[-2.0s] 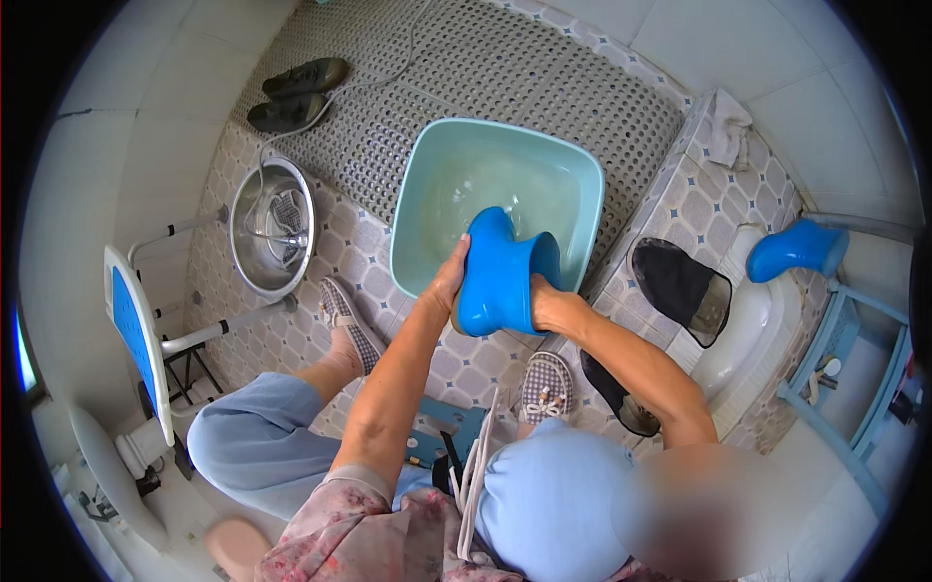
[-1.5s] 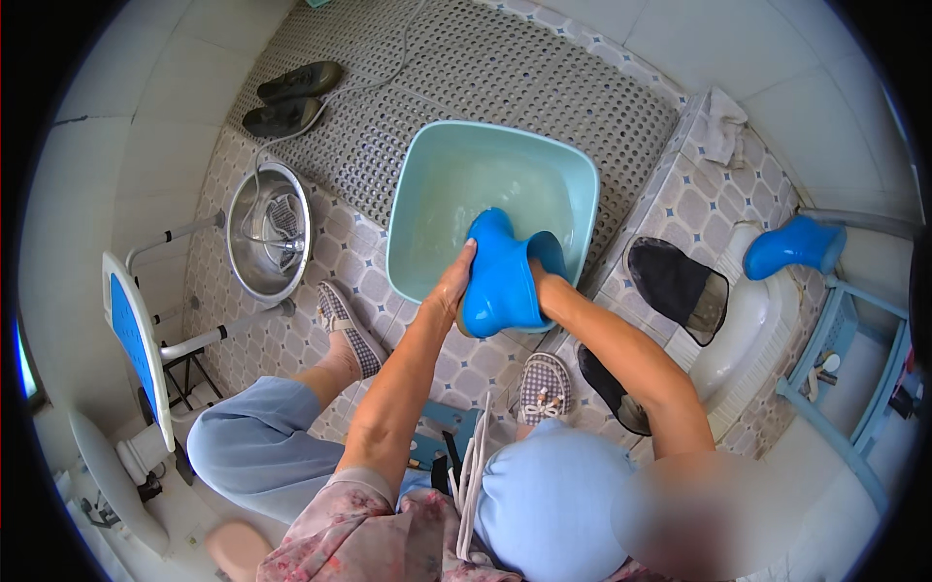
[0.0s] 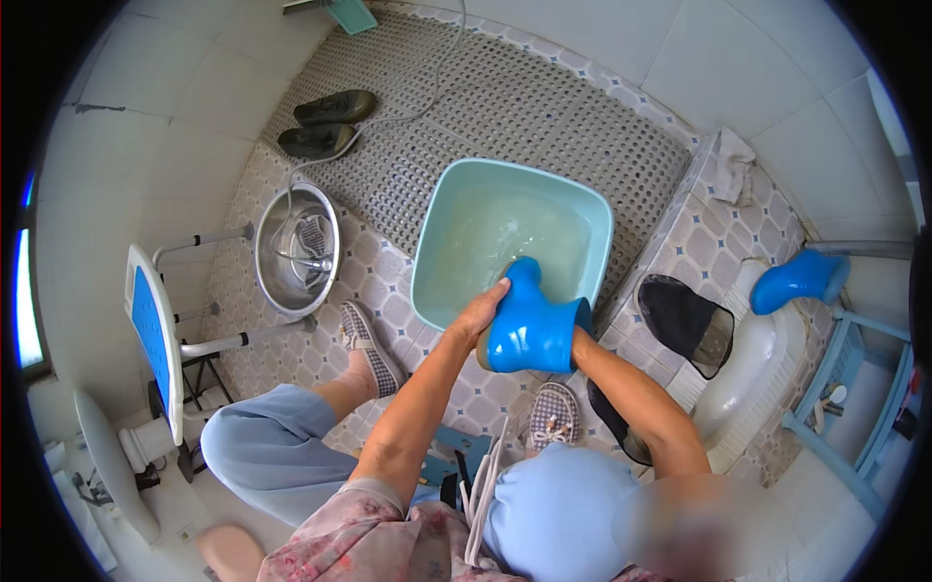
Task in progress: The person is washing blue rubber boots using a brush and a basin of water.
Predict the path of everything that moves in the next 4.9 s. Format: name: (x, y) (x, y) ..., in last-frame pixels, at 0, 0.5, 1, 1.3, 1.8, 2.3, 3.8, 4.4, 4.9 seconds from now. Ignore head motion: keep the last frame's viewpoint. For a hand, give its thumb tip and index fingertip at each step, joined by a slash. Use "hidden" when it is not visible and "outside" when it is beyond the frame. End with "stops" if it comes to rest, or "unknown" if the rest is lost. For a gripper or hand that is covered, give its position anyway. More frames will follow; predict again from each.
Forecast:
blue rubber boot: (530, 323) (534, 327) (479, 303) (494, 252) (476, 292) (475, 297) (421, 278) (463, 318) (470, 311)
left hand: (508, 279)/(516, 292) (512, 278)/(522, 295) (429, 241)/(479, 247) (418, 222)/(461, 227) (449, 275)/(469, 286) (467, 280)/(469, 257) (381, 272)/(414, 269) (434, 305)/(468, 281) (439, 295)/(470, 295)
right hand: (499, 360)/(499, 360) (499, 373)/(501, 376) (498, 329)/(503, 339) (545, 242)/(547, 263) (516, 331)/(515, 329) (494, 312)/(495, 311) (567, 258)/(560, 233) (470, 318)/(464, 309) (497, 323)/(500, 322)

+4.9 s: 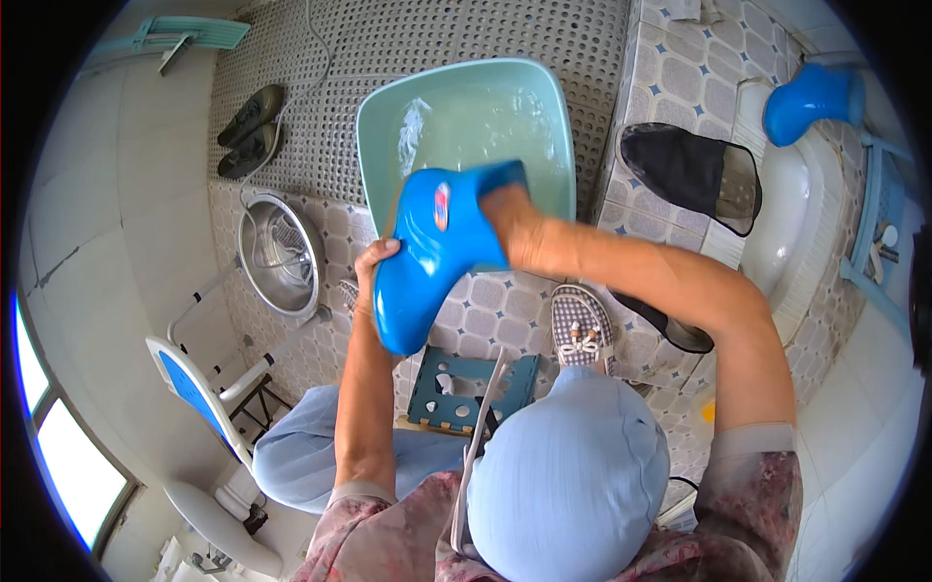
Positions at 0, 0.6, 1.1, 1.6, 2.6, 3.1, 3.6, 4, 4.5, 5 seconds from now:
blue rubber boot: (437, 244) (443, 254) (451, 258) (452, 258) (458, 244) (461, 243) (411, 249) (424, 246) (450, 259) (461, 248)
light blue scrub brush: hidden hidden hidden hidden hidden hidden (477, 159) (505, 165) hidden hidden
left hand: (392, 243)/(434, 226) (405, 240)/(440, 224) (417, 248)/(447, 240) (413, 263)/(436, 218) (415, 266)/(432, 223) (417, 263)/(432, 231) (366, 261)/(411, 231) (371, 261)/(434, 211) (401, 266)/(439, 230) (408, 251)/(444, 242)
right hand: (471, 245)/(476, 241) (499, 224)/(501, 224) (469, 247)/(475, 236) (464, 269)/(461, 257) (459, 245)/(459, 233) (472, 235)/(477, 223) (510, 172)/(497, 160) (539, 172)/(514, 158) (488, 238)/(485, 228) (480, 240)/(486, 234)

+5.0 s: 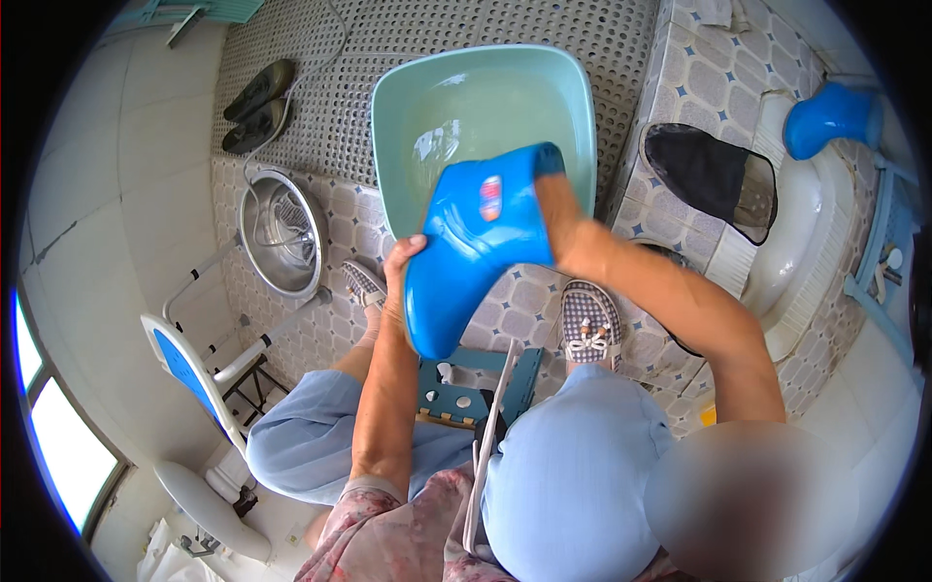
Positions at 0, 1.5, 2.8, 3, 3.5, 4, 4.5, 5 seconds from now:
blue rubber boot: (472, 236) (455, 251) (473, 247) (464, 249) (430, 233) (449, 249) (453, 257) (406, 232)
left hand: (417, 236)/(454, 229) (411, 248)/(443, 237) (422, 253)/(447, 227) (417, 255)/(438, 229) (384, 248)/(395, 206) (404, 259)/(420, 218) (412, 240)/(451, 232) (316, 264)/(370, 199)
right hand: (494, 229)/(499, 223) (493, 238)/(498, 229) (479, 244)/(481, 236) (519, 220)/(526, 219) (486, 230)/(486, 227) (499, 213)/(509, 217) (478, 267)/(470, 259) (431, 247)/(423, 248)

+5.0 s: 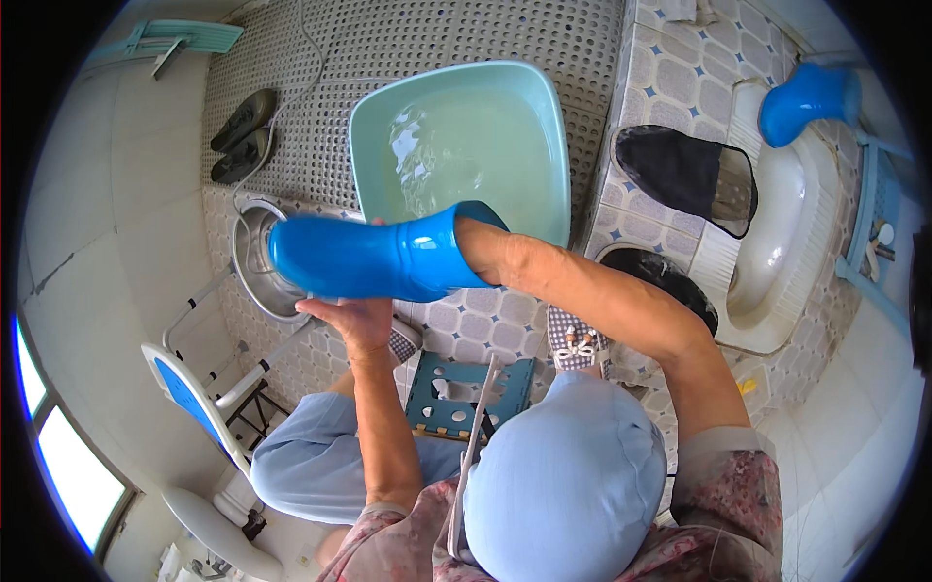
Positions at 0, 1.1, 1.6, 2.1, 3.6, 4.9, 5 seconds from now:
blue rubber boot: (382, 258) (413, 262) (409, 259) (368, 262) (426, 203) (456, 207) (460, 207)
light blue scrub brush: hidden (532, 144) (560, 171) (508, 235) hidden hidden hidden
left hand: (300, 293)/(347, 227) (336, 232)/(424, 206) (317, 231)/(411, 194) (295, 233)/(386, 193) (363, 195)/(395, 200) (405, 185)/(423, 200) (407, 183)/(424, 194)
right hand: (404, 271)/(399, 271) (579, 175)/(572, 148) (617, 204)/(601, 170) (575, 250)/(554, 230) (430, 203)/(422, 217) (455, 238)/(436, 225) (464, 252)/(447, 241)

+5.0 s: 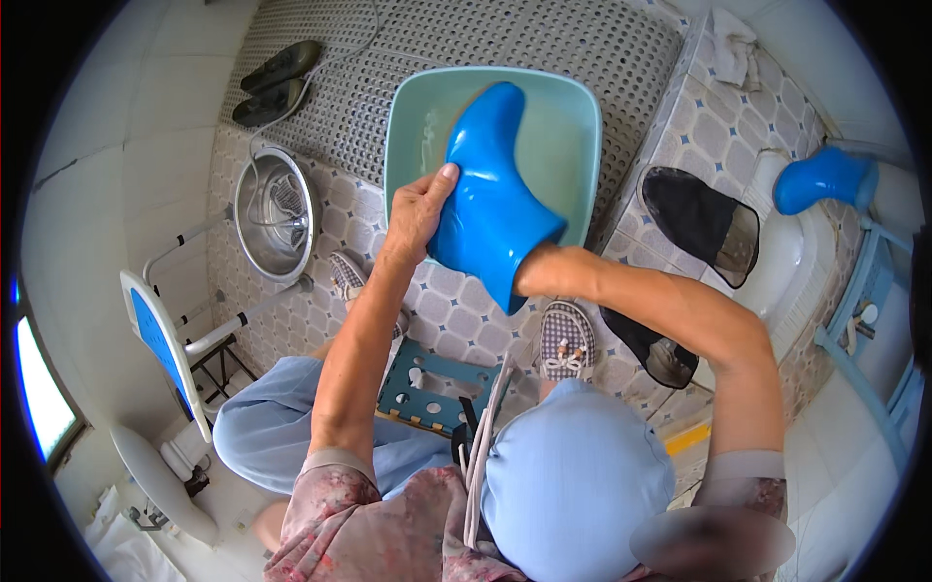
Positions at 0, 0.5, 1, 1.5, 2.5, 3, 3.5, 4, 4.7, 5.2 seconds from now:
blue rubber boot: (489, 202) (489, 197) (490, 185) (466, 207) (464, 158) (477, 174) (492, 172) (469, 149) (427, 134) (478, 170)
light blue scrub brush: hidden hidden hidden hidden (529, 166) (535, 169) (582, 152) (564, 158) (544, 166) (541, 152)
left hand: (448, 166)/(455, 182) (452, 173)/(452, 180) (454, 181)/(456, 174) (426, 177)/(436, 200) (437, 157)/(410, 150) (443, 175)/(462, 179) (453, 157)/(493, 154) (410, 153)/(428, 145) (390, 151)/(358, 125) (450, 176)/(433, 172)
right hand: (487, 245)/(473, 231) (488, 257)/(477, 250) (487, 243)/(483, 243) (486, 260)/(481, 256) (526, 173)/(528, 173) (527, 184)/(528, 184) (570, 165)/(564, 160) (526, 179)/(512, 174) (538, 174)/(534, 176) (538, 163)/(540, 169)

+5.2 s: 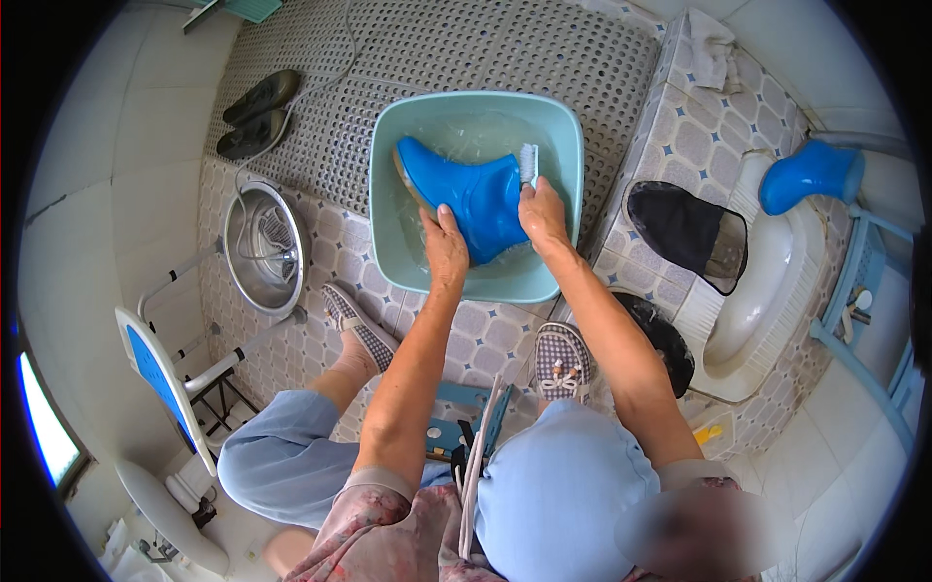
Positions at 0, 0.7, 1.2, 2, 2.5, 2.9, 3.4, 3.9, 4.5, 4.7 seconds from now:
blue rubber boot: (467, 195) (472, 203) (464, 206) (465, 192) (459, 208) (471, 220) (474, 242) (458, 267) (427, 263) (443, 281)
light blue scrub brush: (529, 173) (537, 191) (527, 155) (500, 195) (481, 223) hidden hidden hidden (451, 292) hidden
left hand: (440, 203)/(422, 198) (468, 213)/(425, 189) (466, 217)/(458, 198) (492, 231)/(478, 205) (433, 191)/(448, 210) (441, 196)/(466, 212) (439, 223)/(467, 231) (420, 240)/(444, 247) (389, 262)/(410, 259) (410, 276)/(422, 258)
right hand: (526, 184)/(529, 190) (530, 200)/(530, 208) (536, 173)/(536, 155) (499, 226)/(501, 219) (487, 245)/(472, 234) (513, 260)/(510, 255) (504, 298)/(504, 297) (491, 357)/(494, 356) (467, 337)/(471, 333) (455, 327)/(448, 297)

